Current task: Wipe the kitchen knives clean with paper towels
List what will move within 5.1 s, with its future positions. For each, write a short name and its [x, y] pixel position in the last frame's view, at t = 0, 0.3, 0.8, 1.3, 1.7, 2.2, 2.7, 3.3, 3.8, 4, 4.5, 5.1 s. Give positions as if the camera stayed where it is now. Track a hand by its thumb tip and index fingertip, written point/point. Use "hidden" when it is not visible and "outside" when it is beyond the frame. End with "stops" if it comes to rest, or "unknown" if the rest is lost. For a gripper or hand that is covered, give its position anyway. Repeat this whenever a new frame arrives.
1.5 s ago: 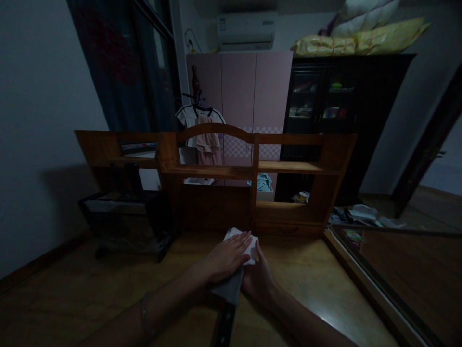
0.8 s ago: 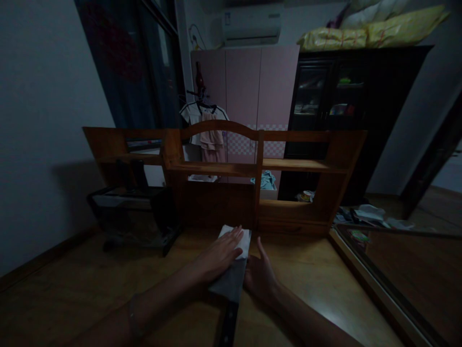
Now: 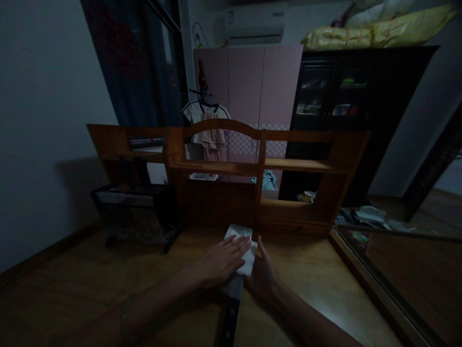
steel cleaver with black handle: [235, 280] [232, 276] [232, 274] [233, 275] [234, 271] [236, 267] [237, 270] [237, 273] [237, 274] [236, 272] [235, 278] [235, 276]
white paper towel: [242, 255] [237, 236] [244, 236] [233, 239] [237, 284] [240, 271] [237, 295] [222, 269] [221, 286] [227, 293] [240, 265] [239, 248]
left hand: [243, 264]/[254, 246] [236, 239]/[243, 225] [248, 243]/[256, 229] [232, 241]/[240, 228] [237, 296]/[257, 273] [245, 289]/[260, 260] [233, 336]/[260, 290] [217, 288]/[235, 260] [214, 309]/[233, 273] [222, 322]/[242, 281] [243, 275]/[253, 251] [241, 256]/[249, 239]
right hand: [258, 237]/[240, 243] [256, 238]/[236, 247] [256, 238]/[239, 245] [257, 237]/[235, 243] [257, 239]/[236, 251] [258, 238]/[238, 246] unknown

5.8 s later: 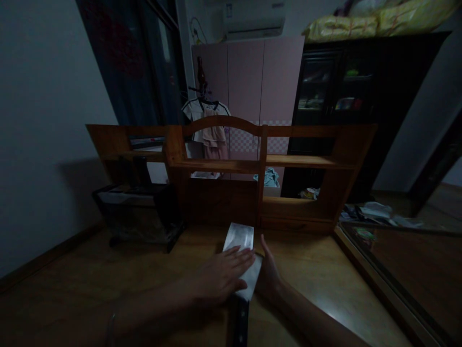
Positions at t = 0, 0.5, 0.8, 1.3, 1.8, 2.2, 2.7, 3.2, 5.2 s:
steel cleaver with black handle: [238, 274] [237, 271] [237, 275] [238, 276] [237, 276] [237, 276] [238, 278] [239, 279] [203, 268]
white paper towel: [245, 276] [240, 294] [229, 246] [235, 265] [245, 279] [239, 262] [238, 262] [244, 266] [235, 225]
left hand: [246, 288]/[259, 260] [235, 320]/[259, 282] [226, 258]/[239, 237] [231, 286]/[248, 256] [239, 305]/[261, 272] [235, 276]/[251, 254] [236, 277]/[249, 250] [248, 280]/[257, 253] [202, 243]/[211, 248]
right hand: [260, 237]/[239, 248] [259, 237]/[239, 251] [258, 236]/[236, 244] [258, 236]/[238, 246] [257, 238]/[237, 251] [259, 236]/[236, 243] [259, 236]/[238, 244] [258, 237]/[239, 244] [238, 219]/[236, 218]

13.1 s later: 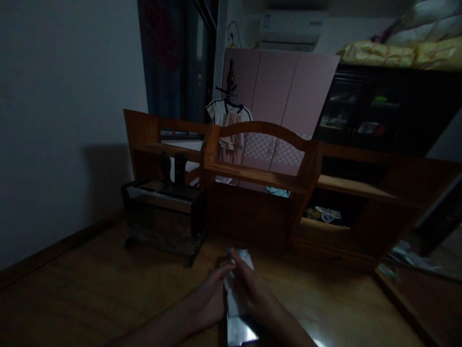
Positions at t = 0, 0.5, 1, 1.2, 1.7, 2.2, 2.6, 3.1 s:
steel cleaver with black handle: [240, 311] [238, 306] [247, 320] [254, 330] [256, 344] [256, 342] [256, 334] [256, 331]
white paper towel: [238, 281] [234, 269] [249, 276] [257, 281] [250, 276] [257, 277] [259, 279] [248, 284]
left hand: [237, 266]/[249, 270] [228, 253]/[251, 268] [239, 262]/[253, 270] [245, 273]/[255, 281] [254, 311]/[255, 284] [252, 308]/[253, 277] [249, 308]/[250, 272] [247, 316]/[256, 275]
right hand: [237, 281]/[234, 253] [228, 267]/[223, 250] [243, 281]/[236, 257] [257, 287]/[253, 261] [253, 304]/[245, 275] [264, 298]/[253, 271] [265, 297]/[256, 270] [256, 310]/[240, 283]

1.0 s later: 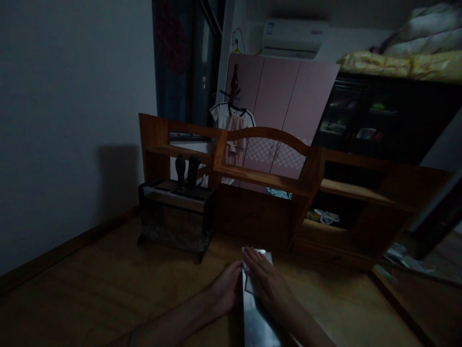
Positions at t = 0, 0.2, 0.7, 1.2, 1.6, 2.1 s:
steel cleaver with black handle: [257, 310] [264, 319] [266, 331] [265, 330] [265, 324] [265, 319]
left hand: [248, 258]/[261, 266] [254, 268]/[263, 276] [263, 302]/[262, 279] [261, 299]/[260, 273] [259, 300]/[257, 269] [257, 306]/[263, 271]
right hand: [252, 276]/[245, 254] [265, 281]/[260, 257] [262, 296]/[254, 270] [271, 292]/[261, 267] [271, 292]/[263, 266] [264, 302]/[249, 277]

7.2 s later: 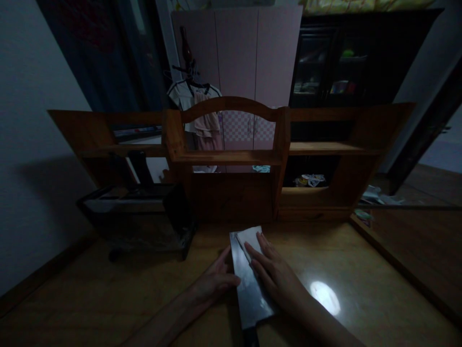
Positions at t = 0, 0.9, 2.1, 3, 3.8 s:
white paper towel: [251, 246] [254, 250] [251, 256] [245, 266] [255, 261]
right hand: [255, 263]/[248, 244] [256, 267]/[250, 246] [249, 281]/[241, 254] [249, 281]/[255, 240] [268, 255]/[263, 256]

